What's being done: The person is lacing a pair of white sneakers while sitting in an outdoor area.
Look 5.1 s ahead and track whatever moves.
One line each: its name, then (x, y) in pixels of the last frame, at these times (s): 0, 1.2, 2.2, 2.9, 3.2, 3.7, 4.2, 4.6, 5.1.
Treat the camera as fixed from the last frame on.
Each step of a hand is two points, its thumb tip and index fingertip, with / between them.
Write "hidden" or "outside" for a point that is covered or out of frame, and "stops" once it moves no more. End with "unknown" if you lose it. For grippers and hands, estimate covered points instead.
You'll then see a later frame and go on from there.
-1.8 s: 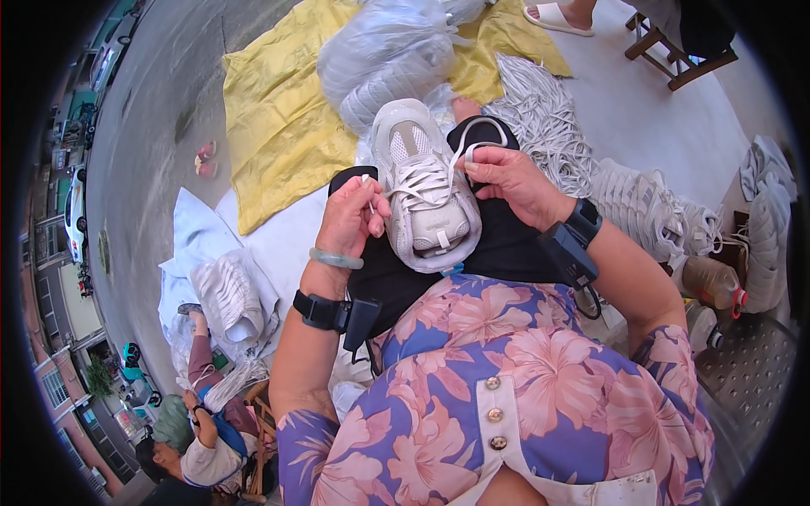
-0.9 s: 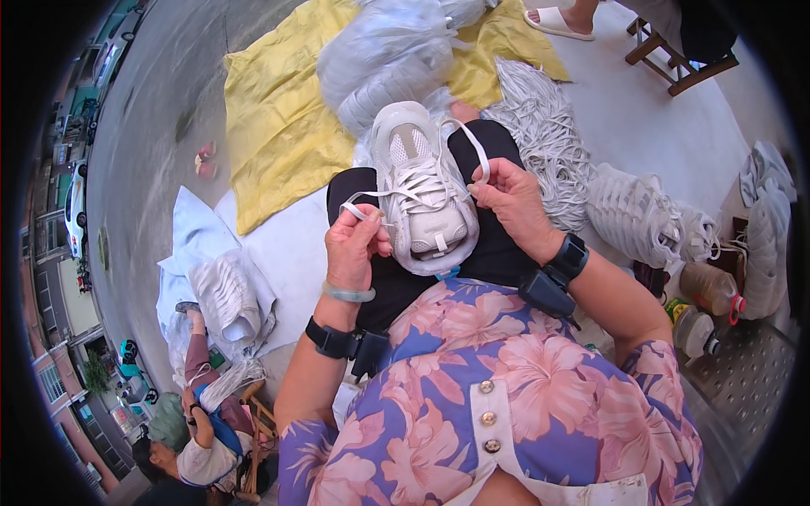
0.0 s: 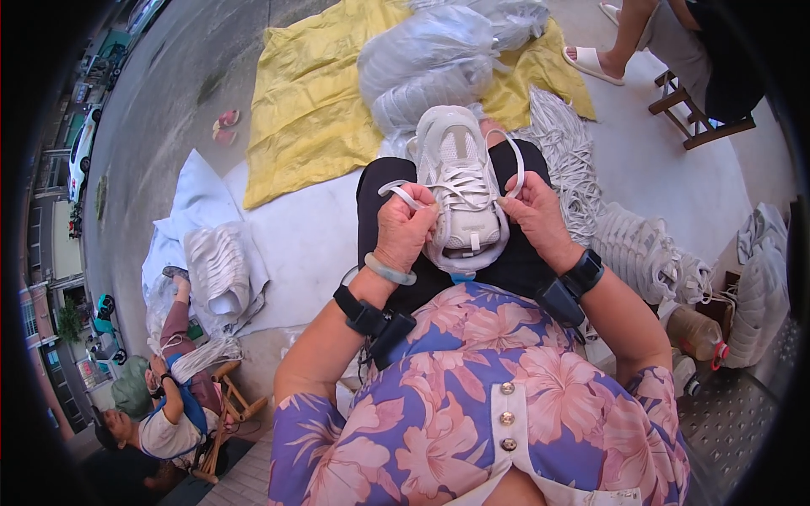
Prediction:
white sneaker: (458, 190) (464, 189) (464, 179) (460, 189) (457, 192) (458, 190) (459, 168) (461, 164) (461, 194)
white shoelace: (461, 187) (462, 192) (468, 182) (467, 192) (462, 197) (462, 195) (486, 184) (486, 173) (455, 196)
left hand: (436, 203)/(433, 202) (446, 235)/(429, 204) (437, 222)/(442, 216) (447, 235)/(444, 212) (426, 212)/(416, 195) (435, 211)/(429, 185) (483, 217)/(481, 210) (497, 215)/(494, 205) (326, 258)/(325, 256)
right hand: (500, 202)/(507, 192) (491, 221)/(504, 223) (443, 232)/(447, 223) (595, 238)/(599, 238) (564, 247)/(570, 231) (489, 240)/(496, 201) (497, 220)/(496, 206) (498, 213)/(491, 207) (503, 226)/(494, 199)

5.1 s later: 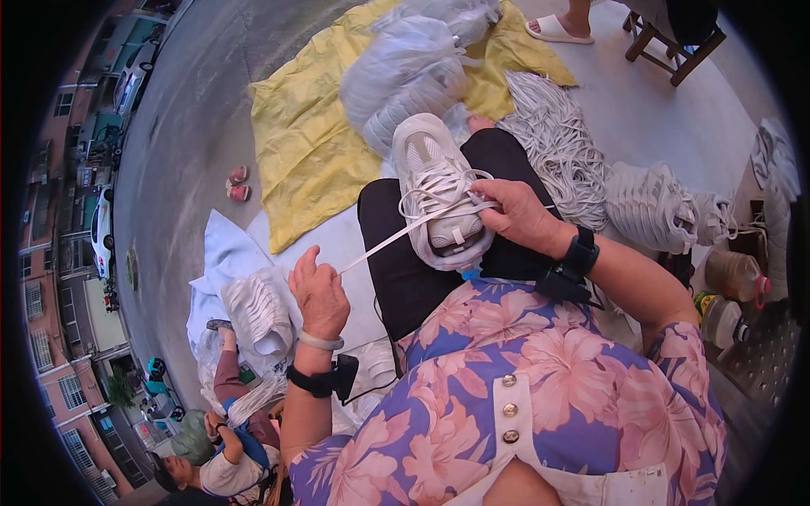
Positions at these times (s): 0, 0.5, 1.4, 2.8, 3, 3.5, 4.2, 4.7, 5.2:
white shoelace: (440, 196) (439, 197) (434, 195) (437, 197) (438, 190) (438, 192) (442, 190) (444, 190) (449, 181)
left hand: (336, 280)/(334, 277) (330, 294)/(328, 291) (396, 245)/(397, 239) (381, 243)/(386, 249) (370, 230)/(376, 237) (388, 241)/(390, 238) (402, 233)/(403, 233) (419, 226)/(421, 215) (427, 210)/(428, 204)
right hand: (488, 211)/(474, 188) (485, 214)/(474, 189) (526, 192)/(526, 181) (490, 187)/(489, 200) (482, 181)/(483, 191) (484, 190)/(486, 186) (484, 196)/(489, 188) (489, 203)/(500, 203) (499, 184)/(502, 196)

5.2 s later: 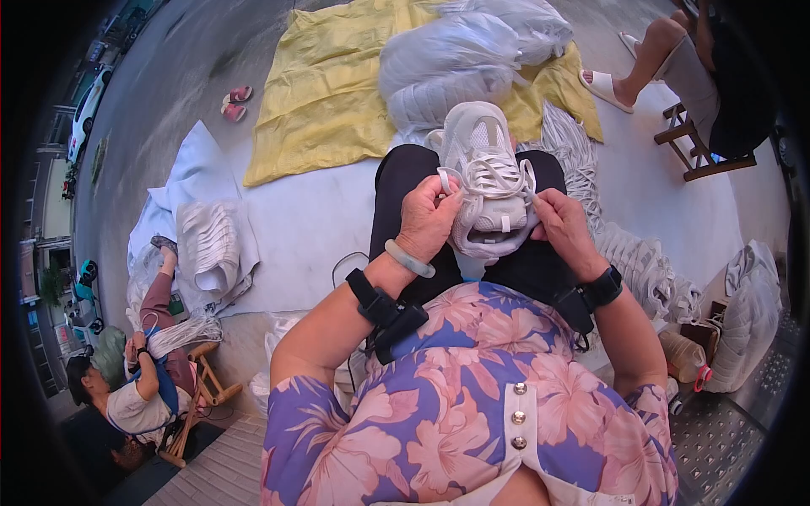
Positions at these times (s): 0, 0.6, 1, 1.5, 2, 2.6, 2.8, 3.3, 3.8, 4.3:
white sneaker: (487, 181) (485, 179) (479, 168) (479, 176) (484, 159) (486, 156) (493, 180) (484, 181) (531, 187) (506, 178)
white shoelace: (491, 177) (496, 180) (491, 177) (489, 178) (495, 171) (490, 163) (497, 187) (484, 188) (558, 189) (535, 181)
left hand: (459, 195)/(461, 190) (475, 200)/(464, 190) (470, 226)/(465, 196) (464, 217)/(466, 200) (505, 216)/(506, 209) (514, 209)/(512, 203) (473, 230)/(475, 224) (390, 191)/(397, 187) (424, 204)/(432, 200) (447, 213)/(447, 200)
right hand: (535, 199)/(532, 211) (526, 205)/(533, 209) (485, 217)/(489, 214) (523, 231)/(527, 230) (525, 222)/(532, 211) (519, 216)/(519, 215) (519, 221)/(524, 215) (517, 225)/(525, 220) (564, 223)/(552, 215) (564, 204)/(551, 199)

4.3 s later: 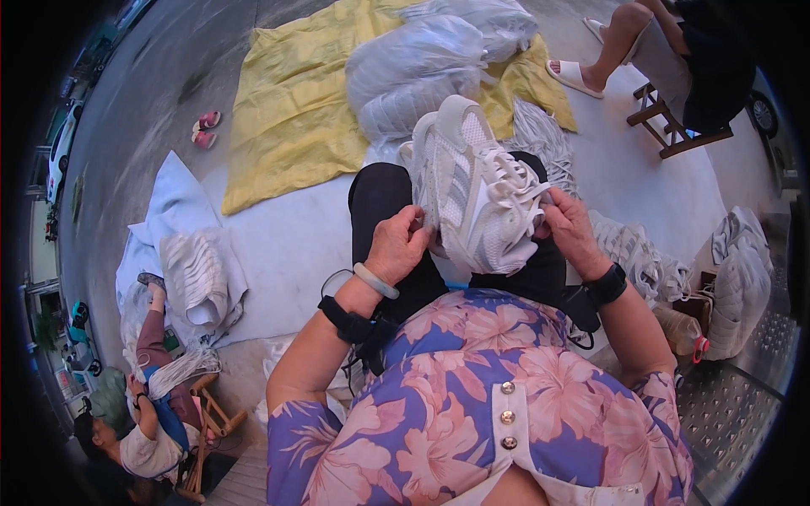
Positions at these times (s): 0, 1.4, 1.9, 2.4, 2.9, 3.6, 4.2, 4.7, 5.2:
white sneaker: (483, 187) (469, 202) hidden hidden hidden hidden hidden hidden hidden
white shoelace: (513, 187) (483, 199) hidden hidden hidden hidden hidden hidden hidden
white sneaker: (427, 177) (363, 122) (459, 173) (458, 179) (442, 186) (469, 186) (459, 193) stops
left hand: (428, 229)/(426, 216) (314, 121)/(326, 122) (398, 188)/(404, 176) (442, 195)/(441, 186) (425, 231)/(425, 203) (455, 246)/(476, 222) (441, 247)/(452, 232) (448, 250)/(452, 232) (456, 241)/(455, 233)
right hand: (544, 208)/(530, 204) (531, 206)/(523, 206) (501, 181)/(497, 182) (504, 202)/(511, 176) (484, 236)/(490, 218) (561, 206)/(558, 208) (529, 237)/(530, 237) (526, 237)/(527, 237) (525, 220)/(529, 219)

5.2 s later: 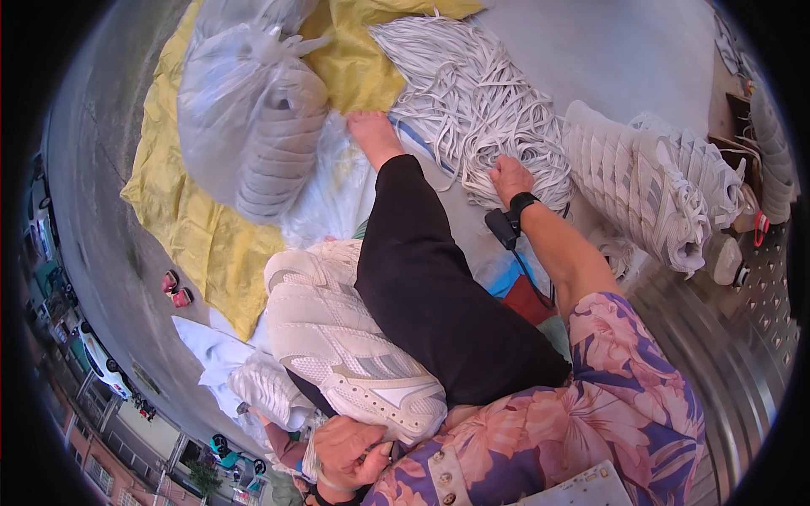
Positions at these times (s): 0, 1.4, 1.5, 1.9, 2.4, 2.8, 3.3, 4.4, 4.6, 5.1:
white sneaker: (361, 361) (356, 359) (356, 359) (356, 359) (356, 359) (356, 359) (359, 360) (370, 340) stops
white shoelace: hidden (432, 421) (440, 369) (351, 428) (385, 395) (362, 427) (328, 368) (337, 347) stops
left hand: (388, 443)/(383, 434) (355, 469)/(352, 457) (336, 460)/(336, 452) (375, 449)/(373, 442) (358, 429)/(358, 422) (371, 427)/(366, 423) (333, 383)/(324, 380) (354, 361)/(334, 357) (352, 365)/(331, 360) (355, 364)/(337, 355)
right hand: (492, 173)/(497, 166) (598, 303)/(604, 282) (650, 140)/(648, 135) (396, 422)/(370, 402) (436, 354)/(444, 344) (366, 443)/(360, 424) (342, 362)/(343, 354) (351, 345)/(356, 335) (345, 356)/(349, 347) (351, 347)/(328, 343)

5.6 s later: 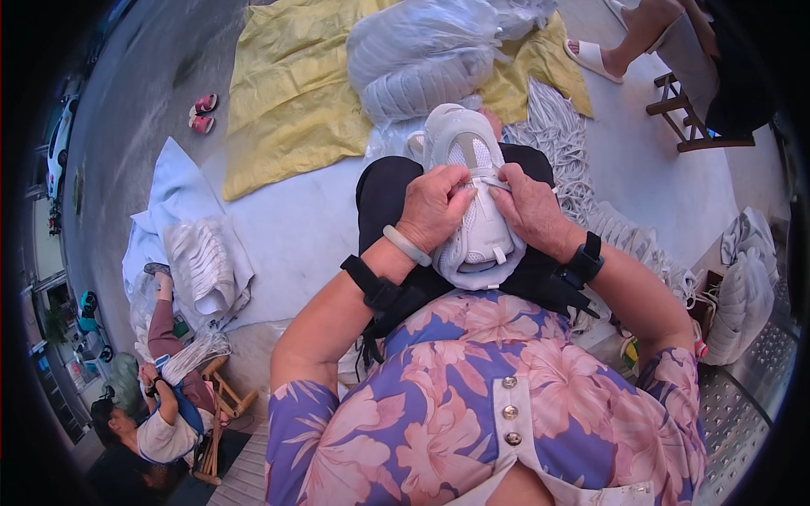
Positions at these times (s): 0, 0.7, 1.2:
left hand: (469, 193)/(465, 180) (424, 179)/(416, 179) (392, 206)/(393, 179)
right hand: (494, 191)/(503, 179) (505, 191)/(507, 177) (524, 192)/(527, 185)

